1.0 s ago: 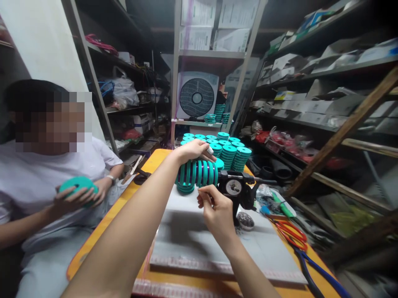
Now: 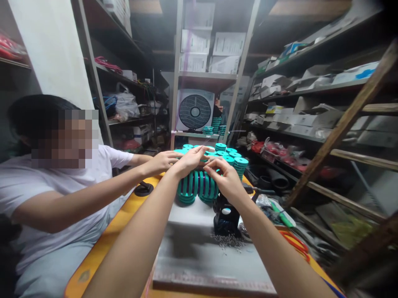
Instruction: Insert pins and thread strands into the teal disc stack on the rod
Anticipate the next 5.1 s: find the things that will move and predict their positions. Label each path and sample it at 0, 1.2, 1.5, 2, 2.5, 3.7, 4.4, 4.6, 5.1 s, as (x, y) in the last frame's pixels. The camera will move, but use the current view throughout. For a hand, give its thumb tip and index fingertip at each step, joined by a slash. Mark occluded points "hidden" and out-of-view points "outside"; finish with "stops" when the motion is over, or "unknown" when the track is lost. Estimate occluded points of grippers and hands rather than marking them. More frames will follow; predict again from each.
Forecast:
right hand: (205, 166)/(206, 171) (219, 184)/(212, 169) (212, 177)/(206, 166) (212, 183)/(206, 169) (212, 184)/(207, 170) (189, 157)/(182, 166) (200, 147)/(193, 156) (199, 146)/(193, 156) (197, 146)/(190, 155)

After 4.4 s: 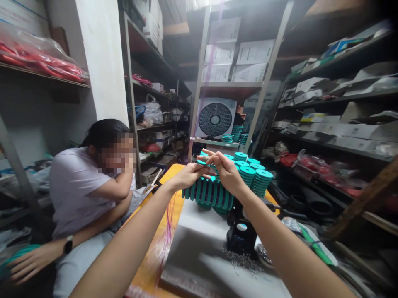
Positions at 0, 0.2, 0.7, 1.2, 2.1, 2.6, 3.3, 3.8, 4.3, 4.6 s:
left hand: (214, 169)/(219, 169) (214, 173)/(218, 175) (213, 174)/(216, 178) (214, 170)/(214, 179) (211, 167)/(215, 171) (211, 166)/(210, 174) (210, 167)/(209, 176) (208, 171)/(208, 177) (208, 169)/(208, 177) (208, 167)/(211, 173)
right hand: (215, 155)/(208, 164) (214, 155)/(208, 164) (212, 155)/(205, 162) (234, 173)/(229, 151) (213, 178)/(215, 181) (218, 184)/(218, 186) (220, 170)/(220, 172) (208, 213)/(205, 215) (200, 229)/(195, 221) (230, 231)/(222, 218)

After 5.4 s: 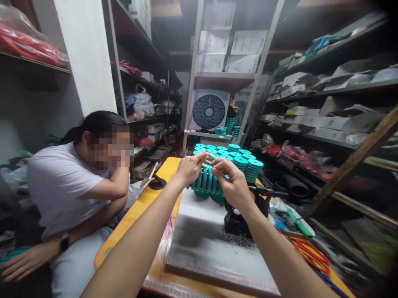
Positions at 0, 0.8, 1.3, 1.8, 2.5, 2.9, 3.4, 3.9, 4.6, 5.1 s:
left hand: (209, 156)/(213, 157) (207, 155)/(213, 155) (205, 154)/(212, 150) (206, 154)/(211, 153) (200, 150)/(206, 152) (199, 148)/(205, 144) (200, 149)/(206, 148) (198, 146)/(205, 148) (200, 148)/(207, 148) (196, 163)/(195, 164)
right hand: (214, 168)/(214, 174) (215, 181)/(208, 178) (209, 162)/(207, 166) (197, 201)/(189, 202) (199, 161)/(195, 161) (204, 162)/(203, 165) (194, 204)/(188, 201) (214, 168)/(206, 161) (189, 162)/(187, 163) (192, 160)/(190, 160)

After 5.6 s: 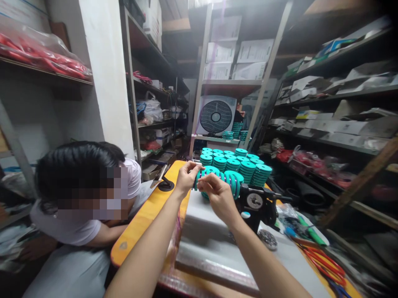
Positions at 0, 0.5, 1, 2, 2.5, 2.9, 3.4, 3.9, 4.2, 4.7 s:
left hand: (201, 166)/(202, 168) (203, 165)/(202, 169) (196, 171)/(195, 174) (193, 173)/(189, 170) (199, 173)/(199, 171) (196, 172)/(194, 168) (191, 169)/(191, 171) (185, 187)/(190, 182) (185, 188)/(189, 183) (182, 186)/(186, 183)
right hand: (202, 184)/(199, 188) (204, 212)/(194, 203) (213, 167)/(214, 176) (216, 168)/(216, 177) (216, 169)/(216, 176) stops

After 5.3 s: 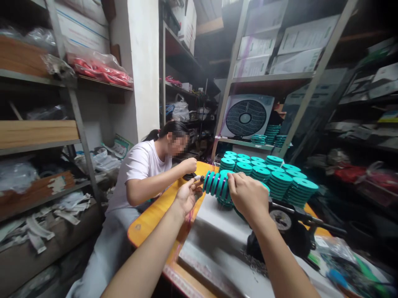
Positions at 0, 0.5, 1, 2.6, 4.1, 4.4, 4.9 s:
teal disc stack wound with purple thread: (226, 188) (226, 186) (226, 187) (201, 143) (309, 205) stops
small dark metal nut: (201, 179) (201, 179) (160, 215) (172, 220) hidden hidden hidden
left hand: (196, 179)/(201, 177) (206, 174)/(205, 180) (164, 220)/(168, 216) (184, 155)/(179, 137) (316, 198)/(327, 202) (311, 194)/(324, 200) (274, 175)/(279, 183)
right hand: (230, 176)/(232, 184) (230, 176)/(232, 183) (229, 177)/(233, 184) (219, 167)/(231, 139) (310, 225)/(307, 207) (311, 228)/(307, 207) (333, 210)/(319, 210)

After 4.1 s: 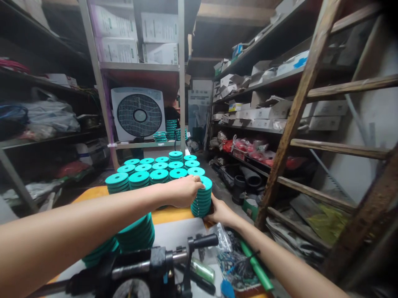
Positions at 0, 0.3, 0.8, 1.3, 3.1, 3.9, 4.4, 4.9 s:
plain teal disc stack: (136, 232) (136, 232) (136, 232) (136, 232) (136, 232) (134, 230) (119, 242) (157, 185)
left hand: (196, 194)/(206, 192) (192, 193)/(204, 192) (135, 195)/(147, 204) (127, 211)/(136, 218) (182, 184)/(194, 176) (109, 221)/(125, 229) (98, 228)/(124, 228) (102, 184)/(135, 182)
right hand: (206, 219)/(203, 197) (207, 221)/(202, 197) (206, 206)/(200, 208) (180, 225)/(172, 214) (201, 192)/(201, 190) (145, 252)/(135, 231) unknown

